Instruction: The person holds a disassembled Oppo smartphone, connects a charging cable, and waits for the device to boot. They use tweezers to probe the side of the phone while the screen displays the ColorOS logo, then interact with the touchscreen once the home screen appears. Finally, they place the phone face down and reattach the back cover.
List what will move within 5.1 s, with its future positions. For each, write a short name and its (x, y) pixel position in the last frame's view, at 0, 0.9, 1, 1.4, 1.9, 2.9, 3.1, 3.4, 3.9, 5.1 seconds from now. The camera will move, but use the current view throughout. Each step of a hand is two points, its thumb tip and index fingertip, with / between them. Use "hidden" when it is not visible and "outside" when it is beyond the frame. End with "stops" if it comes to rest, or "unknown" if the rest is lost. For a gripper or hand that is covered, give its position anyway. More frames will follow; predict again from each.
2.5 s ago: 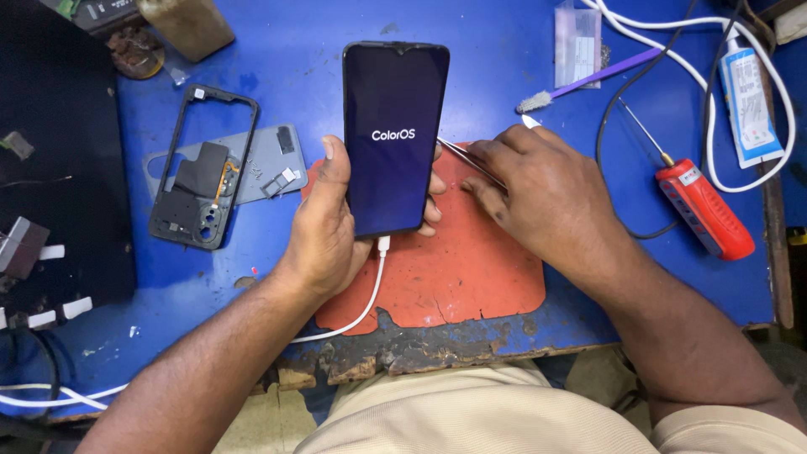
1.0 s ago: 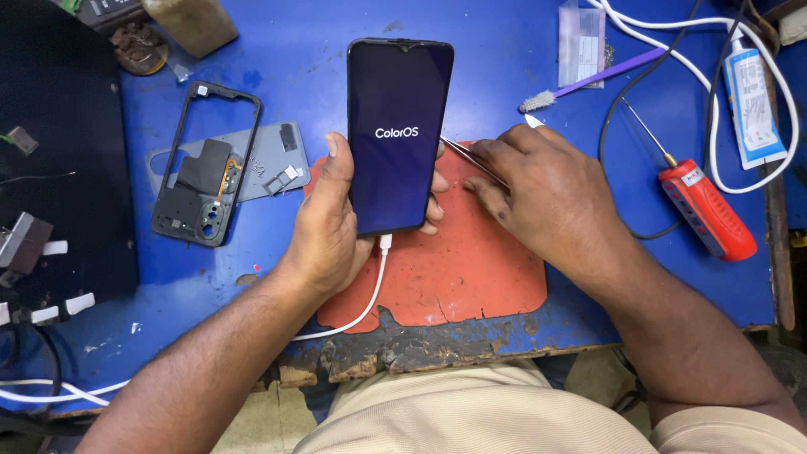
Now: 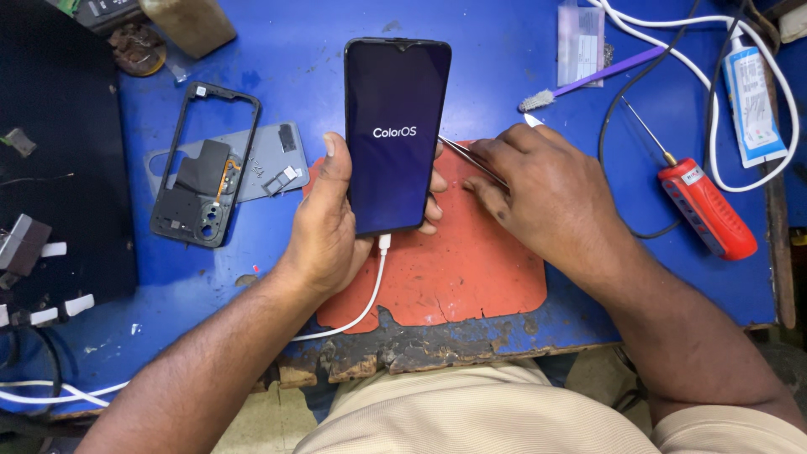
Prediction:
right hand: (473, 185)/(476, 151) (473, 184)/(476, 150) (473, 183)/(475, 150) (473, 184)/(475, 150) (478, 180)/(481, 148) (495, 159)/(485, 150) (494, 159)/(484, 150) (490, 162)/(482, 151) (486, 163)/(480, 150) (492, 162)/(485, 149)

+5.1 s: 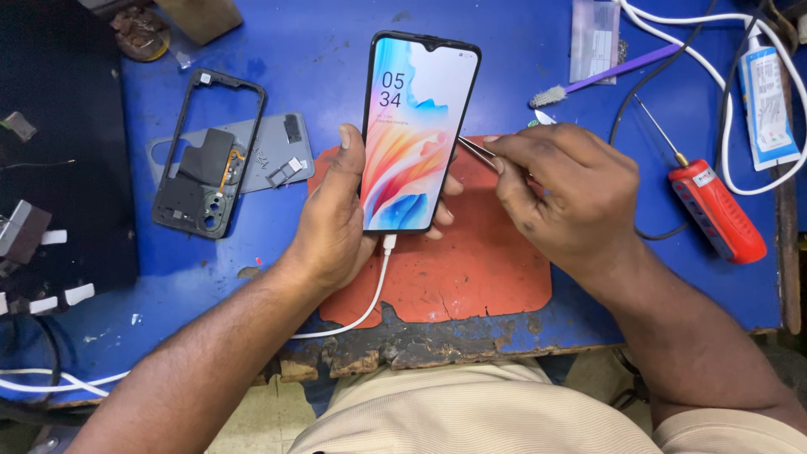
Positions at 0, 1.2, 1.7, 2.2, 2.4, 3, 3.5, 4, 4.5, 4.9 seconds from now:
smartphone: (414, 134) (421, 135) (425, 139) (440, 151) (432, 144) (437, 148) (440, 150) (429, 138) (436, 151) (438, 146)
left hand: (341, 127)/(436, 145) (344, 129)/(442, 147) (351, 133)/(445, 157) (369, 141)/(453, 172) (360, 139)/(450, 164) (367, 138)/(453, 169) (372, 141)/(452, 177) (354, 132)/(446, 159) (364, 141)/(455, 169) (366, 141)/(446, 163)
right hand: (504, 155)/(498, 141) (464, 194)/(470, 133) (474, 182)/(492, 108) (465, 198)/(472, 118) (459, 209)/(458, 143) (474, 190)/(488, 112) (456, 212)/(453, 132) (466, 206)/(462, 149) (466, 197)/(478, 121) (453, 221)/(446, 165)

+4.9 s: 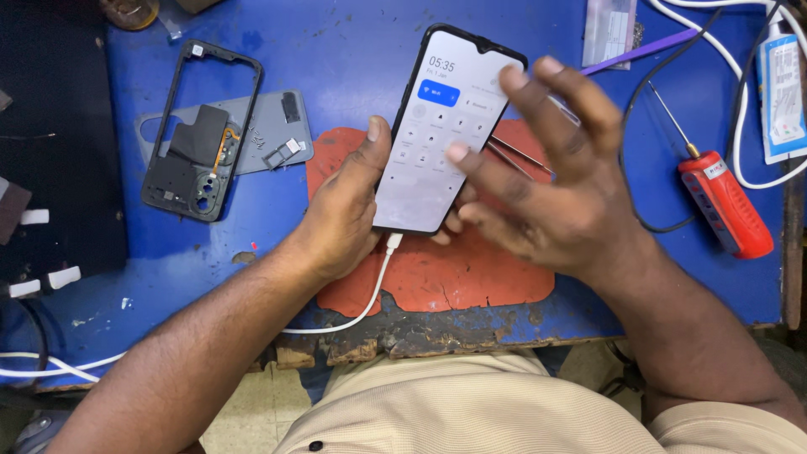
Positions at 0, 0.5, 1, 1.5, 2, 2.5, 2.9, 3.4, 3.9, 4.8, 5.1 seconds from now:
smartphone: (445, 131) (424, 117) (430, 118) (415, 105) (422, 109) (422, 111) (433, 127) (433, 121) (428, 122) (428, 131) (452, 141)
white charging cable: (368, 308) (360, 306) (363, 304) (358, 301) (360, 302) (359, 302) (361, 308) (363, 305) (361, 308) (356, 316) (300, 334)
metal tweezers: (516, 158) (516, 158) (516, 158) (516, 158) (516, 158) (516, 158) (516, 158) (516, 158) (516, 158) (491, 143) (501, 140)
left hand: (370, 123)/(452, 148) (346, 111)/(442, 138) (356, 115)/(443, 132) (334, 102)/(435, 122) (339, 105)/(434, 118) (340, 103)/(443, 129) (357, 122)/(453, 152) (356, 116)/(445, 143) (353, 114)/(452, 147) (349, 115)/(437, 150) (407, 183)/(422, 157)
right hand: (459, 210)/(453, 152) (454, 231)/(449, 185) (437, 244)/(418, 188) (453, 227)/(441, 174) (446, 242)/(428, 199) (456, 207)/(450, 145) (466, 192)/(474, 112) (443, 245)/(430, 202) (491, 167)/(504, 99) (500, 158)/(479, 125) (491, 148)/(483, 115)

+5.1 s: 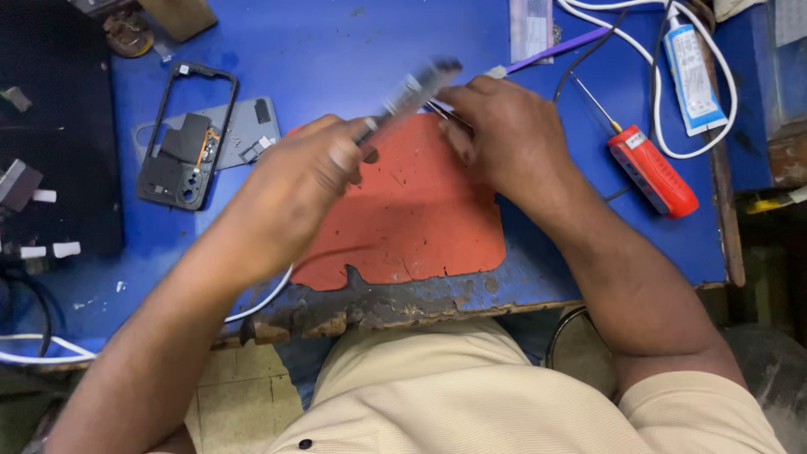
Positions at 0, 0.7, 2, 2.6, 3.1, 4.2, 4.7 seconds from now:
smartphone: (393, 111) (361, 223) (367, 237) (367, 237) (388, 226) (390, 230) (391, 234)
white charging cable: (271, 296) (249, 299) (146, 359) stops
metal tweezers: (451, 116) (417, 113) (420, 125) stops
black phone inner frame: (188, 136) (188, 136) (264, 145) (354, 197) (389, 221) (391, 225) (392, 229)
left hand: (353, 149)/(379, 135) (385, 252)/(351, 186) (290, 210)/(211, 170) (360, 249)/(331, 206) (378, 283)/(386, 210) (381, 286)/(388, 213) (377, 285)/(390, 219)
right hand: (451, 128)/(440, 97) (437, 122)/(429, 99) (399, 172)/(395, 128) (415, 199)/(388, 164) (425, 193)/(411, 173) (439, 222)/(429, 205) (427, 243)/(409, 219)

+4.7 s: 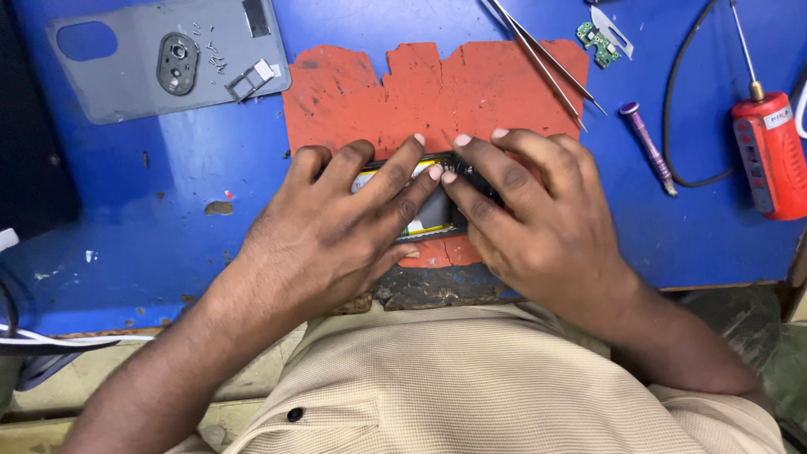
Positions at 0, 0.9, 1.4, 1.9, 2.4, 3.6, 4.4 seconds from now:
right hand: (472, 211)/(453, 179) (484, 205)/(465, 178) (467, 210)/(451, 174) (469, 209)/(455, 175) (482, 221)/(468, 194) (465, 210)/(446, 172) (502, 195)/(489, 172)

